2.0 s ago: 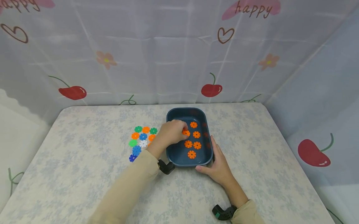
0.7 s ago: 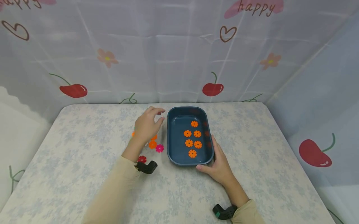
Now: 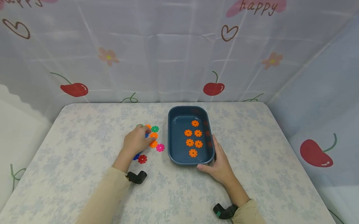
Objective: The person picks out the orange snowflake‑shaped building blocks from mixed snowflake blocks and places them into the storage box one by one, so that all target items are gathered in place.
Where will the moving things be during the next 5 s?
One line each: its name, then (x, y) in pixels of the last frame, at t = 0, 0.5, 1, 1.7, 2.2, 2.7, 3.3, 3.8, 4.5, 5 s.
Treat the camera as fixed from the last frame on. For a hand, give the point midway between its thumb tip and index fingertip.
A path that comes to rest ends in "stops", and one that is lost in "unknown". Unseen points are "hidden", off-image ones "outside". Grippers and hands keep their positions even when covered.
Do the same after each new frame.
orange snowflake block: (154, 136) (155, 135) (155, 135) (155, 129) (173, 119) (189, 115) (189, 122) (189, 125) stops
left hand: (154, 136) (157, 136) (158, 136) (160, 130) (176, 120) (191, 116) (191, 121) (188, 125) (187, 117) (155, 134)

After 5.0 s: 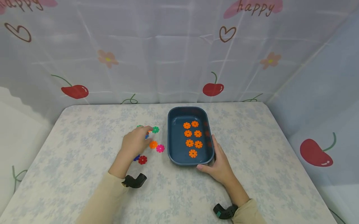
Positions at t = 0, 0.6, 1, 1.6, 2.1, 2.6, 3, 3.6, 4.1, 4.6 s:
orange snowflake block: (153, 144) (154, 143) (155, 143) (155, 144) (153, 142) (166, 125) (179, 121) (180, 125) (182, 126) (179, 126)
left hand: (155, 135) (155, 145) (156, 145) (157, 145) (156, 143) (168, 125) (182, 121) (183, 129) (180, 128) (179, 118)

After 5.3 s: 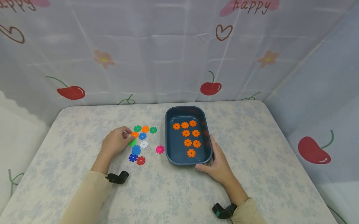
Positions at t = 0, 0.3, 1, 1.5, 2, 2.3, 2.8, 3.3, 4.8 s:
orange snowflake block: (135, 134) (135, 133) (134, 132) (135, 132) (136, 133) (136, 133) (137, 133) (165, 128) (179, 136)
left hand: (134, 135) (133, 135) (136, 134) (137, 133) (138, 133) (139, 134) (141, 134) (169, 129) (181, 137)

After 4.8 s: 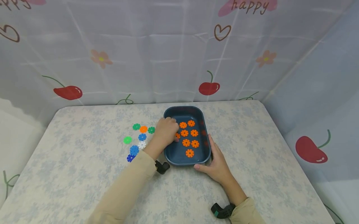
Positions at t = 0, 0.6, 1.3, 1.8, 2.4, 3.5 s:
orange snowflake block: (144, 129) (144, 129) (143, 129) (143, 128) (158, 126) (179, 150)
left hand: (179, 137) (148, 126) (145, 129) (146, 128) (161, 128) (182, 151)

